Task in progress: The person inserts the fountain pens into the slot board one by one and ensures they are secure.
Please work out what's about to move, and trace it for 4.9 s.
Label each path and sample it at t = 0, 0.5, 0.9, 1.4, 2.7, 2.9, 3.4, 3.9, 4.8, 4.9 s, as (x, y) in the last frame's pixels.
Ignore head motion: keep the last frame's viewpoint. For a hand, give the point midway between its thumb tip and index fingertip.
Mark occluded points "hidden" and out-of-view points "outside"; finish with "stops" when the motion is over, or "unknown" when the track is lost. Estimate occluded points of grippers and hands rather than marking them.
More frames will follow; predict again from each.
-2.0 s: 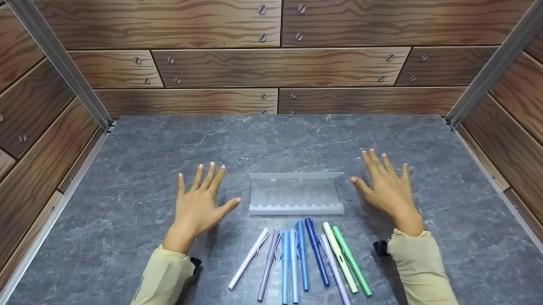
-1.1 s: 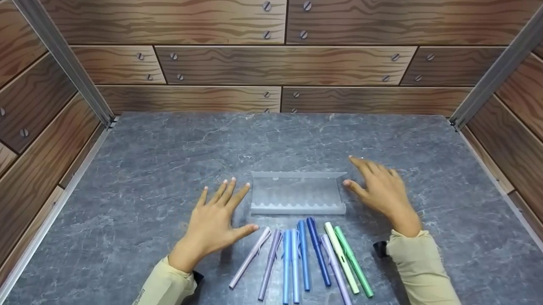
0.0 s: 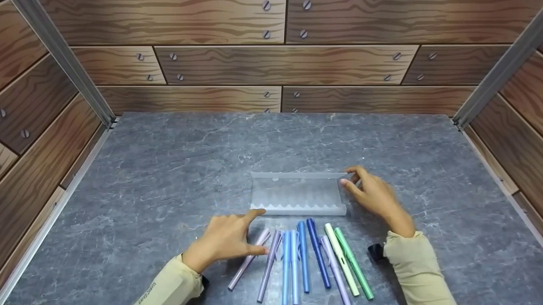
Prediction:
pale pink fountain pen: (249, 259) (249, 259) (249, 259) (249, 261) (253, 226) (254, 217) (258, 200) (259, 187) stops
left hand: (276, 232) (276, 237) (276, 239) (275, 244) (271, 210) (271, 203) (271, 188) (270, 177) stops

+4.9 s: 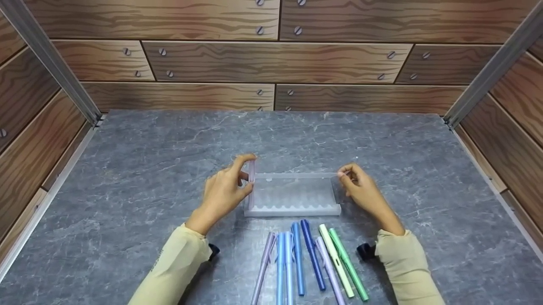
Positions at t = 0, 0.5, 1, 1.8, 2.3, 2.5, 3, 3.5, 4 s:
left hand: (262, 175) (263, 176) (263, 175) (273, 207) (282, 227) (284, 234) (283, 244) (282, 250) (281, 251)

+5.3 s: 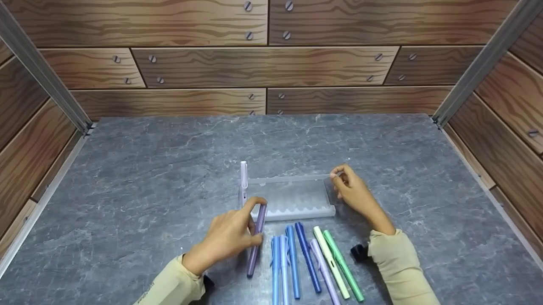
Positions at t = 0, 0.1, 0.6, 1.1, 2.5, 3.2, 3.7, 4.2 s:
dusky purple fountain pen: (256, 241) (257, 235) (259, 216) (257, 201) (256, 192) (256, 192) (255, 191) (254, 188)
left hand: (272, 222) (272, 218) (272, 203) (268, 190) (266, 185) (267, 186) (266, 184) (266, 181)

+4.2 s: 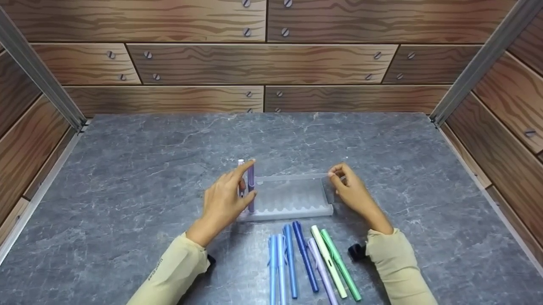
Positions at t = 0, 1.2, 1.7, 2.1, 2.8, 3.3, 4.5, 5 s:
sky blue fountain pen: (273, 272) (273, 272) (273, 272) (273, 272) (273, 272) (273, 272) (260, 264) (259, 260)
left hand: (264, 180) (273, 220) (279, 236) (280, 247) (279, 253) (280, 252) (272, 243) (270, 239)

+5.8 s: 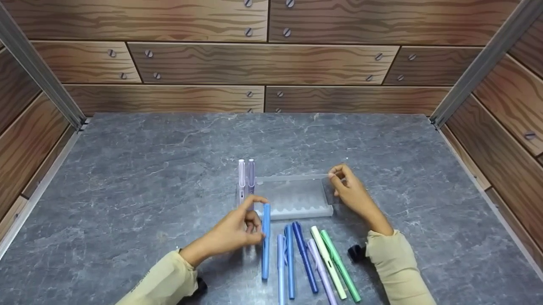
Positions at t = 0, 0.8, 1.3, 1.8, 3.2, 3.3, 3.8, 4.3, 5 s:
sky blue fountain pen: (266, 241) (264, 213) (262, 200) (261, 189) stops
left hand: (275, 222) (270, 200) (268, 189) (266, 182) (269, 183) (269, 183) (269, 180) (270, 185) (284, 215)

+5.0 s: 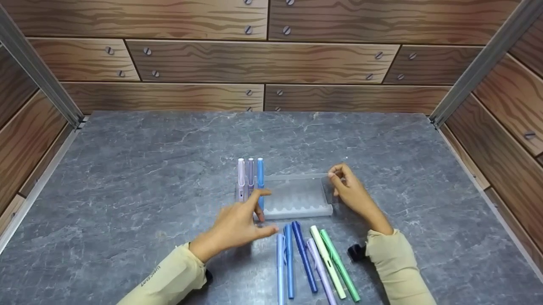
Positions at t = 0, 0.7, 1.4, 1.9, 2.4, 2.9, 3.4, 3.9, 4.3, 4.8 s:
pale periwinkle fountain pen: (281, 272) (281, 272) (281, 272) (281, 271) (278, 272) (276, 271) (275, 264) (276, 244) (276, 227) (280, 202)
left hand: (284, 214) (292, 241) (294, 250) (292, 251) (291, 252) (290, 251) (287, 244) (289, 224) (289, 211) (291, 191)

